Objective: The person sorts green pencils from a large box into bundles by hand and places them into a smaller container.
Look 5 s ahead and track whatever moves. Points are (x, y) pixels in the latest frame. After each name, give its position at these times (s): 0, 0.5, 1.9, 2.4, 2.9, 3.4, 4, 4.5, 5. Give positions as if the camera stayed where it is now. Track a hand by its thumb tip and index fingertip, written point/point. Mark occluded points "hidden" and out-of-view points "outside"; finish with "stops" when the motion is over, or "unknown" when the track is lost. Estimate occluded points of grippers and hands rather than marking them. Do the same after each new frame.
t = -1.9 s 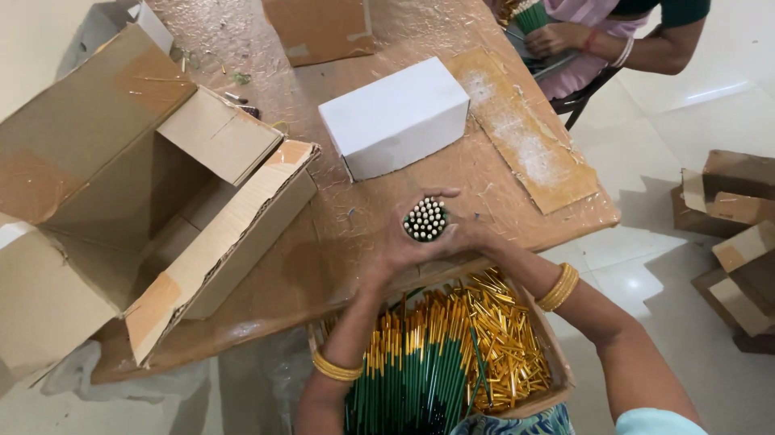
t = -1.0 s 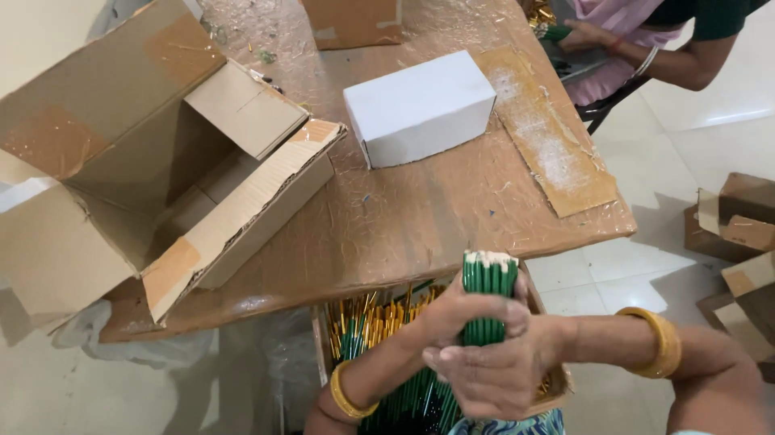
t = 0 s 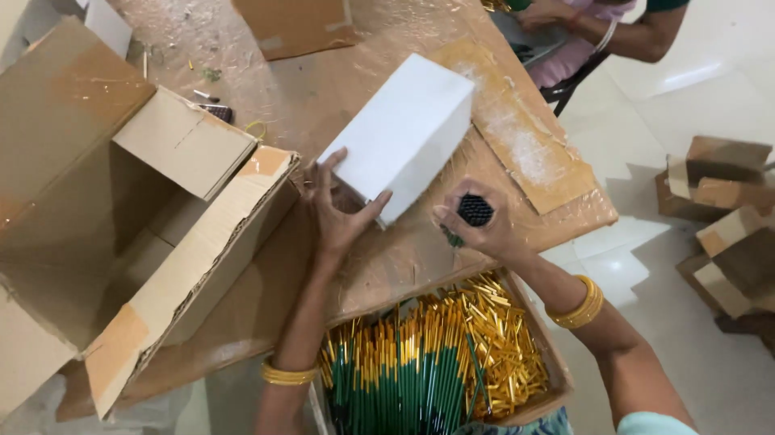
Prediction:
bundle of green sticks: (469, 215) (487, 145) (412, 122) (514, 63) (513, 45) (580, 201) (426, 377) (416, 382) (425, 409)
white cardboard box: (397, 138) (334, 88) (325, 101) (362, 99) (403, 121) (350, 162) stops
left hand: (388, 203)/(341, 156) (307, 174)/(296, 163) (299, 179)/(301, 165) (340, 164)/(311, 145) (401, 226)/(361, 153) (434, 234)/(406, 211) (444, 375)/(445, 358) (429, 378)/(426, 365) (450, 411)/(442, 398)
right hand: (439, 213)/(450, 217) (474, 124)/(498, 124) (391, 102)/(404, 107) (519, 11)/(527, 25) (501, 6)/(515, 14) (574, 188)/(585, 194) outside/(450, 422) (438, 415)/(434, 408) outside

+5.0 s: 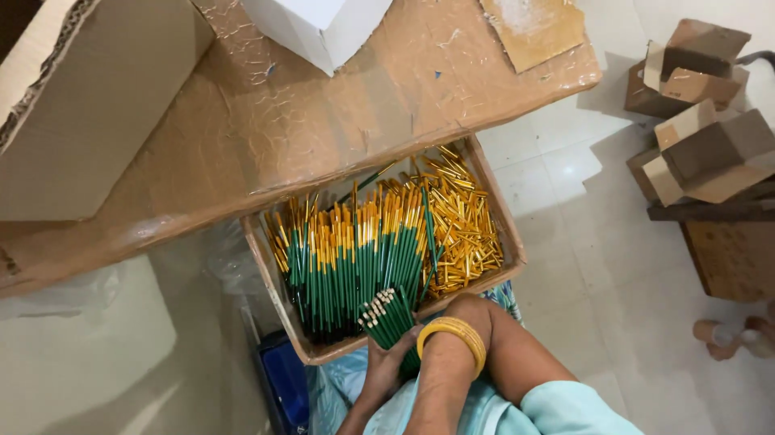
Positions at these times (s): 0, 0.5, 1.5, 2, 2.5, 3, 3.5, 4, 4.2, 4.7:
bundle of green sticks: (394, 329) (395, 327) (370, 310) (371, 285) (344, 282) (361, 276) (368, 275) (356, 288) (346, 298) (362, 282)
gold brush tip: hidden hidden hidden hidden hidden (436, 183) (429, 213) hidden hidden hidden
left hand: (418, 330)/(411, 319) (418, 333)/(413, 322) (396, 307)/(391, 298) (397, 277)/(390, 272) (368, 278)/(364, 261) (377, 271)/(382, 265) (396, 276)/(394, 269) (378, 296)/(368, 287) (371, 299)/(362, 293) (387, 281)/(388, 268)
right hand: outside outside (445, 242)/(453, 246) (410, 292)/(404, 271) (443, 159)/(438, 137) (436, 182)/(432, 187) (431, 207)/(427, 215) (439, 170)/(440, 176) (433, 157)/(429, 145) (417, 211)/(411, 217)

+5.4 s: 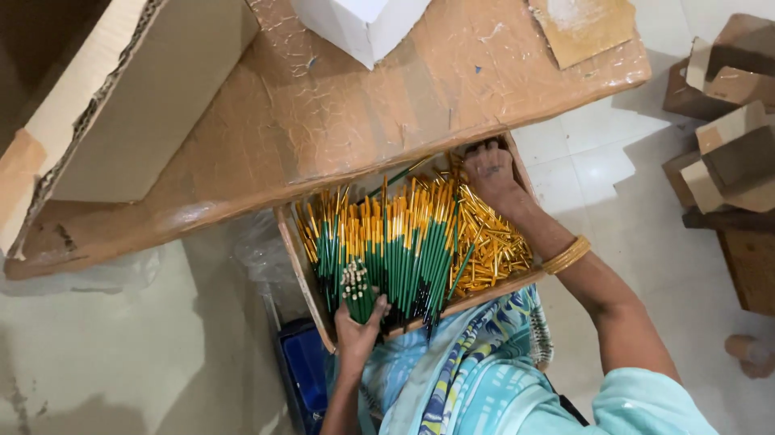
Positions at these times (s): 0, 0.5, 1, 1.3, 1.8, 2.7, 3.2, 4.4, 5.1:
bundle of green sticks: (358, 294) (376, 272) (388, 277) (363, 287) (380, 267) (372, 285) (382, 275) (367, 273) (391, 263)
gold brush tip: hidden (445, 200) (435, 225) hidden hidden hidden hidden hidden hidden
left hand: (383, 297)/(377, 290) (400, 272)/(401, 262) (408, 274)/(402, 268) (389, 289)/(386, 284) (405, 268)/(405, 256) (396, 287)/(390, 285) (407, 275)/(404, 266) (396, 274)/(390, 263) (417, 267)/(418, 254)
right hand: (476, 172)/(476, 156) (446, 195)/(440, 198) (436, 216)/(430, 223) (471, 157)/(470, 147) (450, 190)/(446, 191) (487, 174)/(488, 175) (462, 186)/(461, 182) (486, 163)/(463, 145) (458, 198)/(455, 203)

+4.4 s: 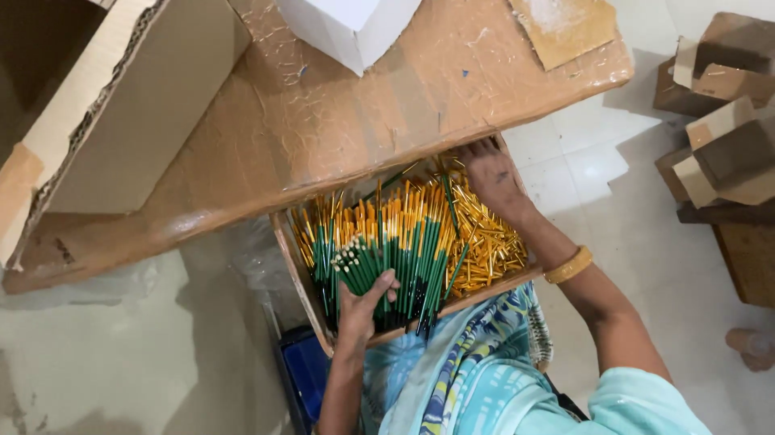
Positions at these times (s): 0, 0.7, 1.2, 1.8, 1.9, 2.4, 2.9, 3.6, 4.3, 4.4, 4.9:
bundle of green sticks: (361, 274) (384, 263) (389, 280) (354, 277) (361, 271) (385, 262) (362, 274) (392, 256) (396, 259) (408, 264) (362, 268)
gold brush tip: hidden (445, 201) (427, 232) hidden hidden hidden hidden hidden hidden hidden hidden
gold brush tip: hidden hidden hidden hidden (455, 175) (437, 221) hidden hidden hidden hidden hidden
left hand: (390, 274)/(384, 263) (410, 267)/(411, 253) (406, 274)/(399, 267) (379, 280)/(376, 267) (387, 270)/(385, 260) (417, 267)/(411, 257) (385, 275)/(384, 267) (417, 257)/(417, 244) (427, 260)/(425, 253) (422, 266)/(419, 258) (384, 267)/(381, 252)
right hand: (476, 162)/(454, 144) (449, 197)/(446, 202) (440, 220)/(439, 231) (455, 164)/(451, 153) (448, 179)/(447, 175) (434, 218)/(434, 223) (455, 169)/(459, 171) (468, 163)/(469, 158) (455, 206)/(455, 211) (451, 208)/(450, 213) (455, 158)/(450, 142)

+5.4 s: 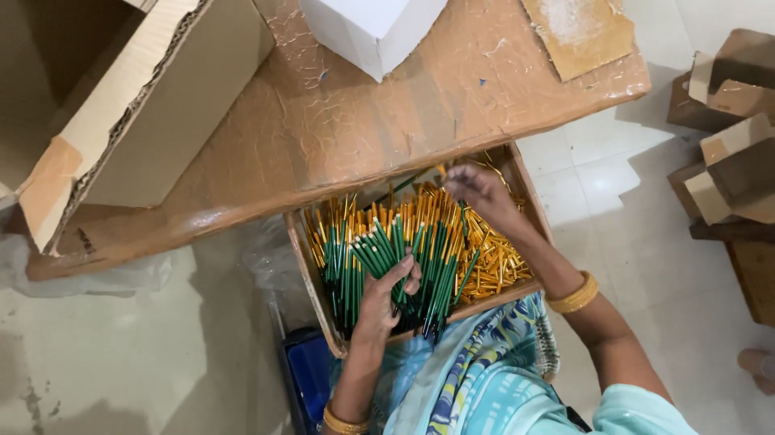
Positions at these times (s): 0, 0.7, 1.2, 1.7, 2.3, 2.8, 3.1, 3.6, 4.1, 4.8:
bundle of green sticks: (384, 259) (403, 272) (415, 326) (382, 268) (382, 265) (383, 266) (385, 270) (378, 274) (383, 257) (385, 267)
left hand: (407, 261)/(408, 251) (414, 268)/(408, 261) (435, 337)/(436, 336) (409, 272)/(409, 259) (410, 267)/(410, 256) (410, 269)/(414, 258) (416, 271)/(417, 261) (393, 278)/(387, 265) (411, 265)/(412, 254) (402, 271)/(396, 261)
right hand: (449, 188)/(445, 182) (444, 213)/(446, 223) (475, 177)/(469, 156) (452, 198)/(448, 191) (448, 204)/(447, 196) (451, 208)/(447, 211) (452, 211)/(452, 217) (488, 176)/(485, 183) (449, 200)/(446, 200) (457, 195)/(459, 194)

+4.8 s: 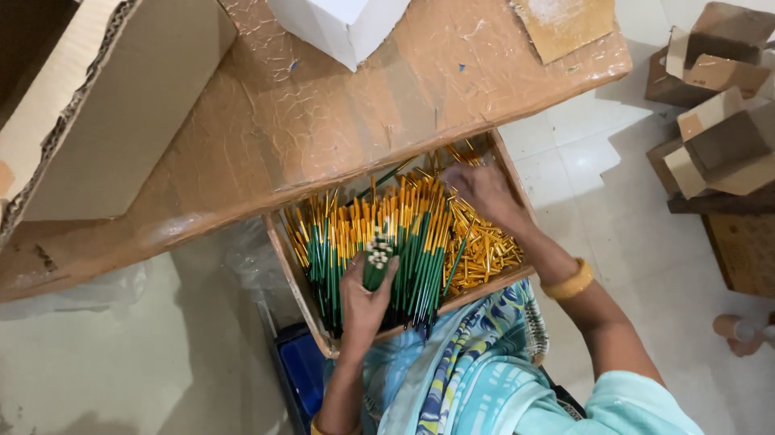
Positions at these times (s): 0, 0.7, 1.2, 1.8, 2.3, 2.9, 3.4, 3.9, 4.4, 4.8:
bundle of green sticks: (377, 262) (373, 262) (378, 251) (398, 256) (374, 254) (385, 255) (383, 261) (377, 254) (398, 262) (398, 282)
gold brush tip: hidden hidden (468, 159) (449, 200) hidden hidden hidden hidden hidden hidden
gold brush tip: hidden hidden hidden hidden hidden hidden hidden (451, 181) (440, 207) hidden
left hand: (394, 266)/(388, 255) (402, 259)/(400, 249) (406, 253)/(408, 242) (422, 253)/(420, 246) (399, 256)/(399, 254) (415, 261)/(417, 249) (404, 260)/(400, 256) (405, 257)/(409, 244) (408, 261)/(407, 248) (422, 284)/(423, 271)
right hand: (449, 186)/(450, 185) (466, 167)/(460, 150) (462, 168)/(462, 160) (450, 197)/(448, 202) (476, 160)/(453, 151) (443, 209)/(441, 212) (462, 165)/(457, 166) (452, 179)/(448, 185) (438, 205)/(439, 211) (464, 150)/(460, 145)

